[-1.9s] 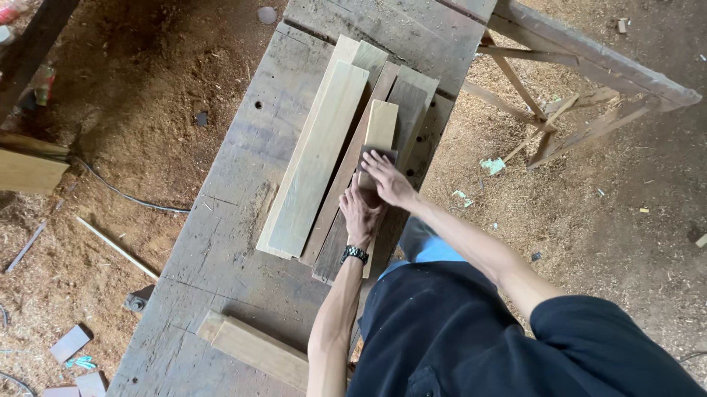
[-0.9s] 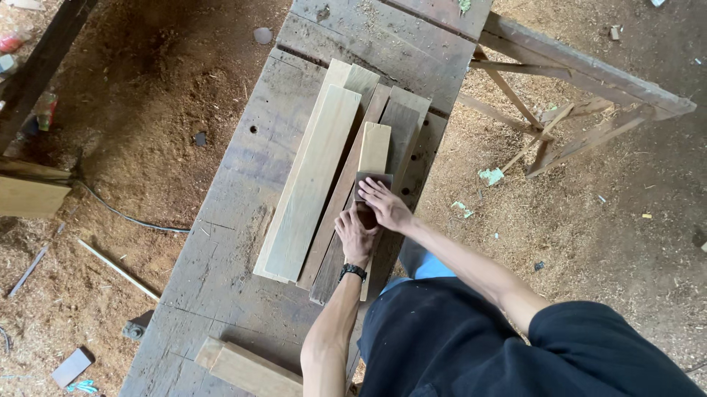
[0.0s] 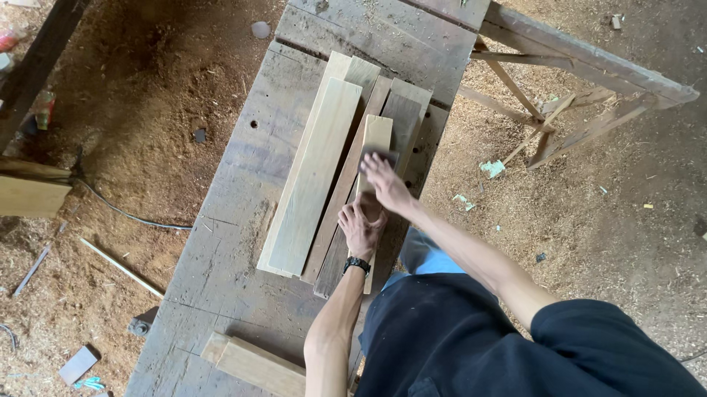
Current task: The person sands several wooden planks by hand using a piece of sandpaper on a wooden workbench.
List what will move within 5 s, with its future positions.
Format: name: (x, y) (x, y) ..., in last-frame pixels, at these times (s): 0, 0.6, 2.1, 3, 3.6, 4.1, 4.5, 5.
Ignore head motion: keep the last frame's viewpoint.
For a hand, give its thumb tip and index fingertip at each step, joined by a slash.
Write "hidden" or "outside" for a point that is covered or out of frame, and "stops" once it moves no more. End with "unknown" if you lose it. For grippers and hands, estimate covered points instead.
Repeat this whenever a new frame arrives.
dark brown square of sandpaper: (378, 162) (378, 179) (393, 129) (387, 129) (393, 125) (400, 137) (400, 162) (399, 149)
narrow light wooden plank: (369, 201) (368, 205) (373, 204) (373, 203) (375, 204) (378, 205) (376, 203) (382, 194)
left hand: (385, 216)/(356, 195) (383, 217)/(357, 196) (385, 219)/(360, 198) (387, 218)/(361, 198) (386, 219)/(363, 199) (389, 219)/(366, 198) (391, 217)/(368, 197) (396, 213)/(372, 192)
right hand: (373, 178)/(362, 165) (374, 192)/(363, 179) (383, 145)/(376, 130) (382, 144)/(373, 134) (386, 139)/(378, 128) (394, 148)/(384, 137) (399, 176)/(386, 165) (401, 164)/(387, 153)

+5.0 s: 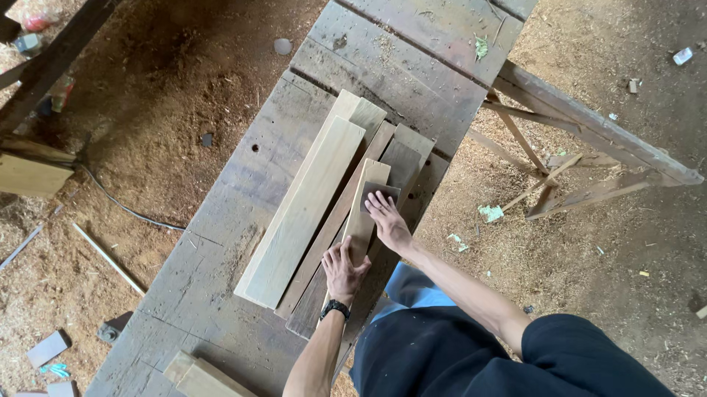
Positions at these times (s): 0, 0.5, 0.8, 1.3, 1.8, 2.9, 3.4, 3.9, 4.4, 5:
dark brown square of sandpaper: (380, 198) (375, 225) (380, 202) (377, 240) (377, 241) (381, 225) (384, 203) (393, 183) (392, 169) (383, 191)
narrow light wooden plank: (356, 240) (359, 246) (360, 247) (359, 256) (363, 254) (371, 242) (370, 248) (374, 257) stops
left hand: (367, 260)/(346, 237) (368, 266)/(348, 241) (369, 265)/(350, 242) (373, 270)/(342, 239) (370, 267)/(346, 236) (382, 257)/(355, 229) (386, 259)/(354, 233) (386, 270)/(361, 249) stops
right hand: (379, 213)/(367, 200) (374, 238)/(360, 225) (383, 215)/(367, 203) (380, 255)/(366, 242) (376, 260)/(366, 243) (383, 240)/(369, 225) (381, 217)/(371, 205) (389, 200)/(378, 189) (387, 182)/(379, 174) (381, 205)/(370, 198)

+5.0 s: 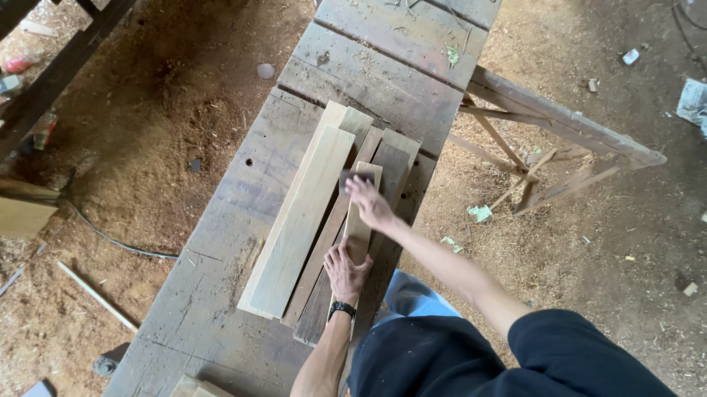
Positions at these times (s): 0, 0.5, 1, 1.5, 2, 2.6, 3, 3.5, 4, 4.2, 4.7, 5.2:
dark brown square of sandpaper: (357, 183) (362, 181) (380, 150) (381, 155) (383, 165) (390, 174) (386, 210) (387, 207) (384, 198) (388, 175) (387, 212) (388, 224)
narrow light wooden plank: (355, 244) (356, 240) (363, 223) (371, 235) (373, 242) (377, 246) (380, 241) (380, 238) (380, 238) (382, 240) (382, 244) (382, 251)
left hand: (368, 257)/(343, 238) (372, 253)/(346, 232) (377, 241)/(353, 219) (383, 249)/(359, 230) (385, 256)/(362, 236) (389, 255)/(366, 235) (392, 253)/(364, 232) (392, 249)/(365, 228) (393, 252)/(367, 232) (395, 253)/(369, 232) (398, 257)/(369, 235) (393, 262)/(369, 238)
right hand: (356, 197)/(345, 191) (356, 193)/(350, 184) (379, 165)/(369, 154) (380, 172)/(368, 162) (380, 181)/(373, 169) (389, 191)/(377, 179) (398, 222)/(378, 214) (396, 219)/(378, 210) (396, 213)/(377, 207) (399, 184)/(380, 186) (396, 223)/(378, 221) (400, 238)/(381, 229)

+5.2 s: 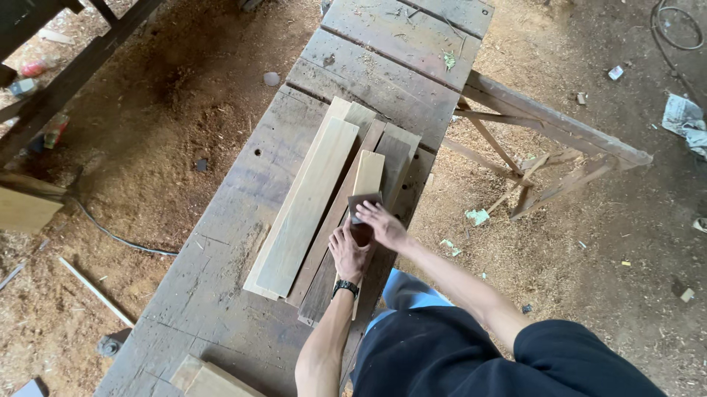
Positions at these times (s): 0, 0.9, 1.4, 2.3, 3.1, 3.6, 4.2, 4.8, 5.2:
dark brown square of sandpaper: (366, 207) (366, 210) (367, 202) (382, 159) (379, 96) (391, 80) (369, 89) (355, 100) (343, 159)
narrow light wooden plank: (359, 232) (358, 232) (360, 224) (374, 195) (379, 171) (381, 163) (365, 174) (349, 165) (353, 169)
left hand: (370, 243)/(346, 218) (371, 240)/(341, 217) (374, 235)/(345, 209) (390, 210)/(364, 185) (393, 178)/(366, 158) (394, 175)/(369, 156) (378, 197)/(351, 180) (358, 212)/(330, 193) (361, 215)/(334, 196)
right hand: (377, 221)/(358, 212) (374, 223)/(355, 211) (378, 214)/(359, 202) (392, 174)/(374, 163) (392, 106)/(376, 107) (403, 88)/(388, 92) (378, 104)/(364, 104) (365, 115)/(350, 112) (357, 165)/(345, 171)

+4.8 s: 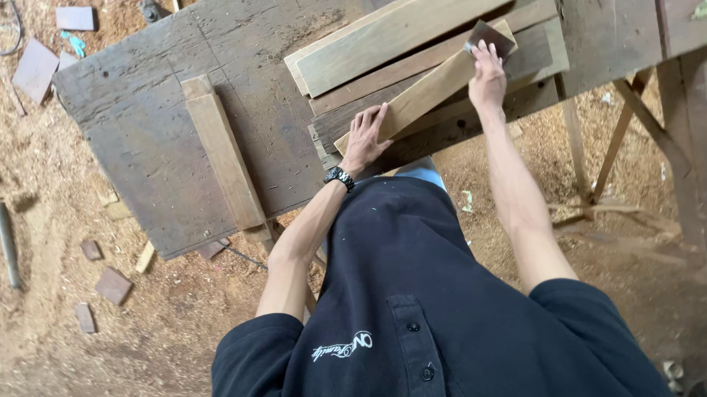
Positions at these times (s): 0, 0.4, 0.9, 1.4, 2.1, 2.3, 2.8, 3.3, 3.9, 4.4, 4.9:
dark brown square of sandpaper: (489, 42) (424, 87) (405, 103) (436, 73) (455, 65) (498, 37) (508, 30) (529, 29) (512, 37) (511, 36) (519, 32)
narrow light wooden plank: (422, 95) (422, 102) (421, 105) (420, 112) (423, 112) (421, 112) (426, 106) (432, 102) (446, 109) (445, 110) (430, 126)
left hand: (390, 144)/(383, 104) (390, 147)/(384, 110) (389, 149)/(384, 112) (386, 156)/(384, 115) (390, 162)/(385, 118) (390, 160)/(383, 116) (392, 155)/(385, 113) (398, 149)/(391, 109) (454, 128)/(458, 92) (455, 127)/(468, 99) (454, 126)/(471, 103)
right hand: (482, 66)/(473, 50) (429, 103)/(415, 99) (421, 115)/(401, 109) (441, 91)/(427, 84) (464, 81)/(450, 78) (496, 56)/(485, 52) (506, 49)/(495, 41) (521, 45)/(521, 32) (503, 61)/(496, 45) (502, 65)/(496, 46) (515, 54)/(508, 41)

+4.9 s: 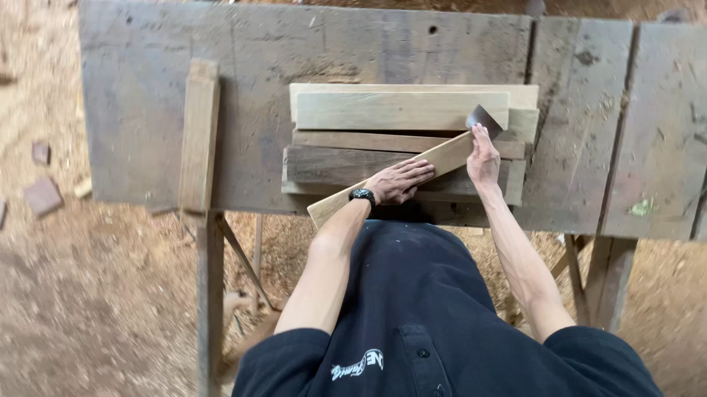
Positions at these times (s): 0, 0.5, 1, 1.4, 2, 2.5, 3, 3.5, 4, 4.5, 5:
dark brown square of sandpaper: (484, 122) (482, 125) (469, 123) (457, 104) (430, 68) (426, 62) (407, 61) (388, 50) (388, 65) (391, 56) (389, 54)
narrow light wooden plank: (393, 180) (394, 175) (384, 182) (384, 159) (399, 134) (400, 134) (405, 138) (405, 128) (409, 130) (409, 127) (409, 124)
left hand: (415, 186)/(433, 170) (410, 186)/(430, 169) (408, 190)/(421, 171) (399, 161)/(409, 145) (418, 134)/(420, 106) (413, 158)/(391, 135) (420, 161)/(395, 141) (423, 154)/(396, 136) stops
right hand: (477, 139)/(474, 127) (476, 141)/(474, 126) (460, 138)/(458, 124) (455, 121)/(443, 107) (438, 88)/(421, 77) (428, 82)/(412, 67) (417, 81)/(396, 68) (404, 68)/(379, 63) (401, 80)/(378, 77) (405, 72)/(378, 69) (404, 69)/(377, 66)

